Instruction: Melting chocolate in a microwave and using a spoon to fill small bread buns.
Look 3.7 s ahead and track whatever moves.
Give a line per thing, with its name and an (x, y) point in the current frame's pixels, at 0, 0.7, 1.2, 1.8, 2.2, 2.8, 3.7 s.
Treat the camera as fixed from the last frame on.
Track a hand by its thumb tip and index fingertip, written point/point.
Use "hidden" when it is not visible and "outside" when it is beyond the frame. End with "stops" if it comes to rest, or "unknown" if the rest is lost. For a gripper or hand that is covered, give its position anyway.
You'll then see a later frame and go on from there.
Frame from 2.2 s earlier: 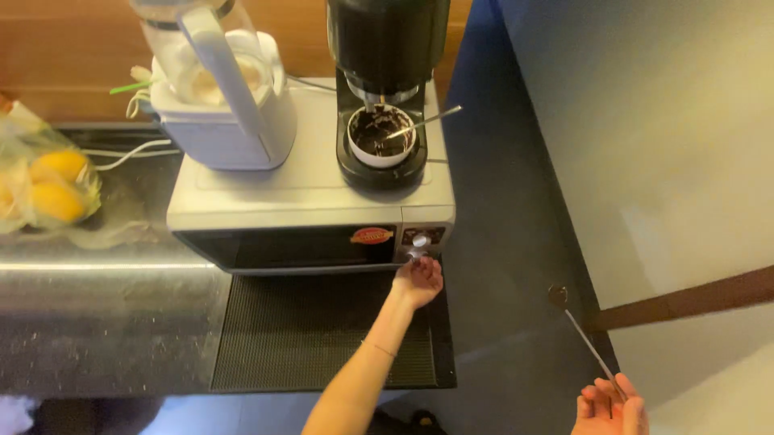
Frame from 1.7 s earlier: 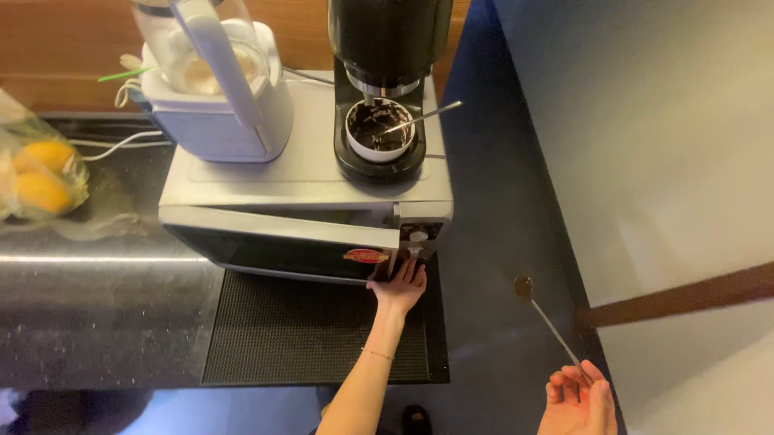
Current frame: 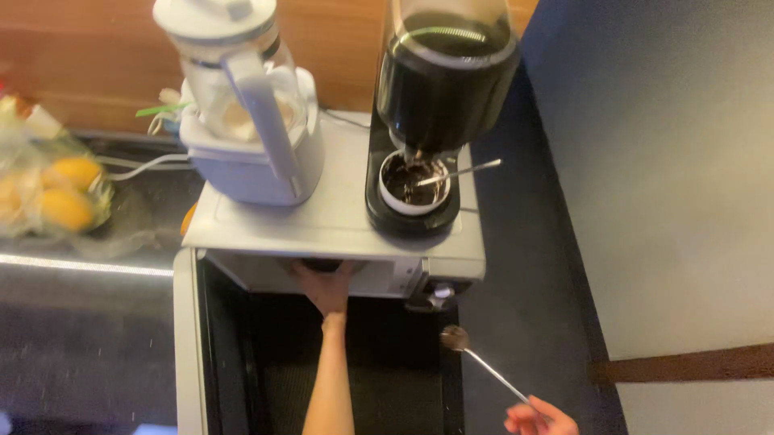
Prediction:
long metal spoon: (493, 372) outside outside outside outside outside (383, 429)
paper cup of melted chocolate: (321, 265) outside outside outside outside outside outside
left hand: (348, 260)/(308, 252) outside outside outside outside outside/(364, 431) outside
right hand: (536, 404)/(527, 397) outside outside outside outside outside (444, 386)/(422, 402)

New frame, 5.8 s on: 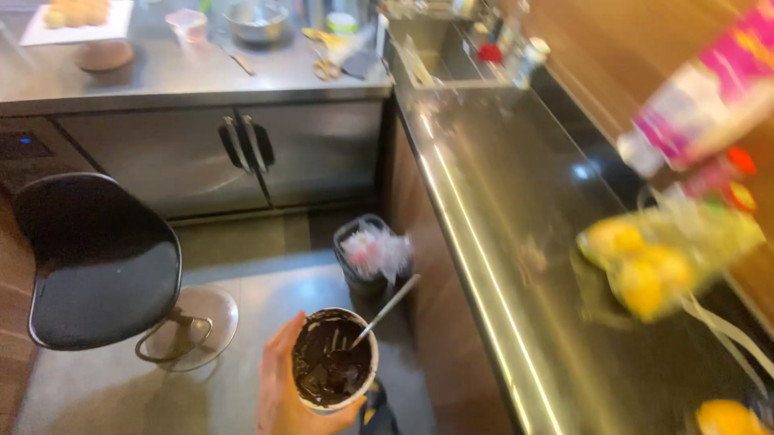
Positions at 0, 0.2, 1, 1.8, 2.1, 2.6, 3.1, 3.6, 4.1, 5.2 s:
long metal spoon: (385, 312) (360, 203) (233, 44) (254, 54) (266, 63) (284, 98) (187, 2) outside (112, 0) outside
paper cup of melted chocolate: (333, 360) (325, 245) (227, 57) (238, 47) stops
small golden bun: (62, 4) (62, 4) (62, 4) (62, 4) (62, 4) (62, 4) (133, 23) (92, 7) (91, 13) (94, 1)
left hand: (358, 389)/(296, 315) (347, 270)/(287, 206) (239, 71)/(211, 34) (237, 59)/(233, 32) (215, 47)/(217, 40) (111, 6)/(112, 12) (133, 18)/(125, 11) outside outside/(89, 5) outside

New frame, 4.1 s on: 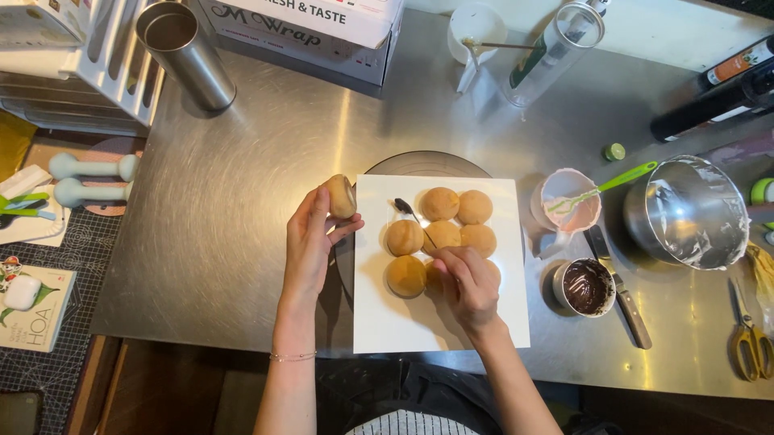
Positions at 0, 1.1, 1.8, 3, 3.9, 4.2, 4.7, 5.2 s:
long metal spoon: (426, 234) (455, 219) (639, 282) (606, 301) (607, 302) (556, 238) (467, 230) (486, 223)
small golden bun: (340, 197) (360, 186) (406, 199) hidden (410, 197) stops
small golden bun: (440, 203) (440, 203) (440, 203) (444, 194) (323, 174) (347, 195) (340, 208) (343, 211)
left hand: (319, 192)/(344, 187) (364, 189)/(354, 171) (413, 192)/(399, 182) (453, 209)/(447, 182) (296, 172)/(323, 156) (319, 194)/(345, 175) (320, 207)/(341, 190) (334, 209)/(341, 188)
right hand: (437, 258)/(440, 255) (488, 248)/(481, 245) (706, 338)/(665, 321) (618, 309)/(608, 303) (648, 340)/(634, 329) (624, 272)/(594, 262) (481, 256)/(482, 253) (527, 250)/(512, 243)

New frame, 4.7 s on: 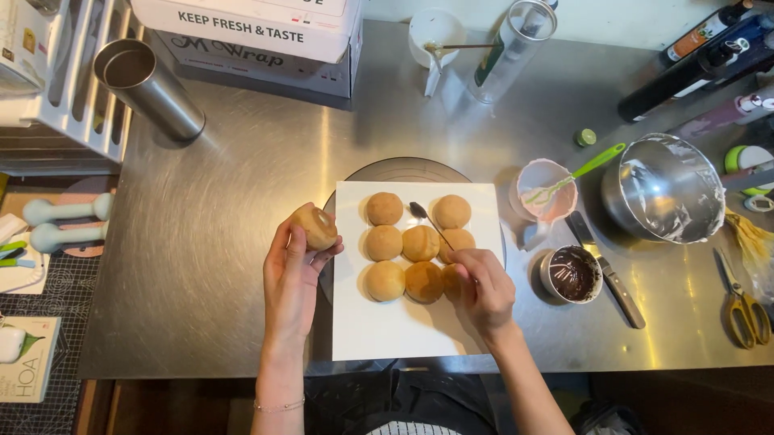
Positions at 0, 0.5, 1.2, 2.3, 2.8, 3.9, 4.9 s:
long metal spoon: (441, 234) (459, 226) (540, 231) (539, 234) (485, 240) (543, 236) (586, 283)
small golden bun: (314, 227) (317, 230) (417, 203) hidden (423, 207) stops
small golden bun: (452, 211) (452, 211) (452, 211) (457, 190) (329, 200) (462, 190) (322, 214)
left hand: (293, 229)/(314, 209) (307, 230)/(313, 207) (432, 214)/(420, 187) (472, 208)/(449, 175) (332, 192)/(334, 181) (478, 200)/(461, 170) (300, 208)/(338, 200)
right hand: (458, 258)/(458, 255) (501, 247)/(487, 241) (610, 262)/(576, 253) (594, 268)/(567, 256) (501, 274)/(503, 266) (603, 266)/(574, 257) (603, 290)/(592, 287)

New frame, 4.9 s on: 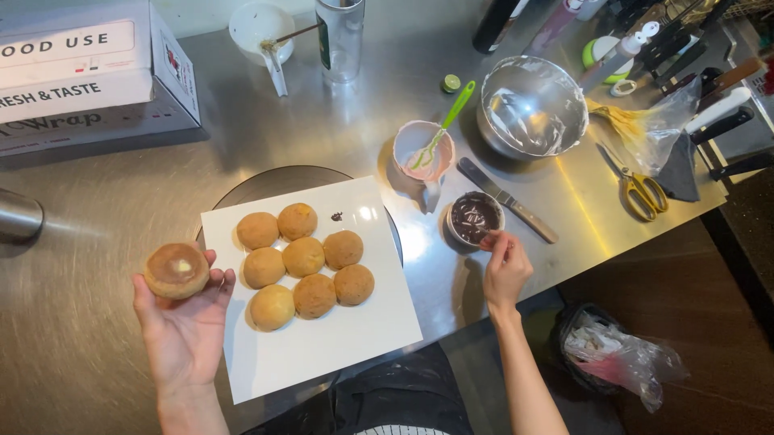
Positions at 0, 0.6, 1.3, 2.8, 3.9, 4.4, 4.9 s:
long metal spoon: (486, 233) (510, 231) (350, 233) (471, 203) (504, 230) (517, 220) (445, 209)
small golden bun: (177, 269) (192, 277) (209, 285) (336, 212) (340, 203) stops
left hand: (134, 277)/(192, 247) (153, 293)/(197, 262) (168, 308)/(204, 273) (340, 212)/(316, 195) (348, 212)/(334, 184) (261, 220)/(239, 202) (283, 274)/(241, 256)
right hand: (501, 235)/(493, 235) (557, 251)/(535, 245) (368, 264)/(364, 251) (537, 226)/(510, 219) (550, 244)/(528, 241) (579, 255)/(557, 246) (513, 222)/(485, 218)

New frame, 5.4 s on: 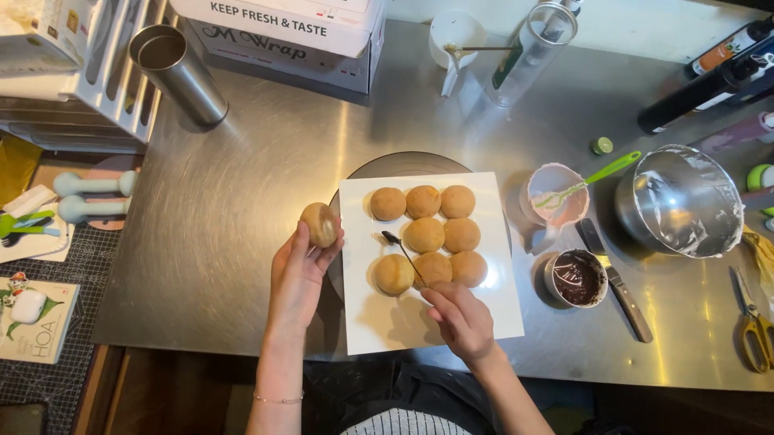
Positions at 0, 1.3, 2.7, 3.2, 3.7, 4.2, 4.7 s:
long metal spoon: (412, 263) (490, 243) (601, 299) (617, 283) (413, 286) (409, 288) (441, 282)
small golden bun: (321, 225) (379, 236) (388, 225) stops
small pale yellow bun: (394, 274) (394, 274) (380, 263) (354, 248) (346, 249) (347, 250) (333, 258)
left hand: (301, 226)/(327, 218) (392, 242)/(364, 224) (396, 282)/(374, 238) (368, 264)/(351, 237) (353, 261)/(346, 243) (357, 263)/(346, 243) (345, 273)/(325, 245)
right hand: (432, 303)/(436, 288) (558, 266)/(528, 261) (647, 320)/(620, 311) (657, 329)/(641, 320) (438, 329)/(442, 314) (425, 332)/(431, 317) (484, 320)/(473, 304)

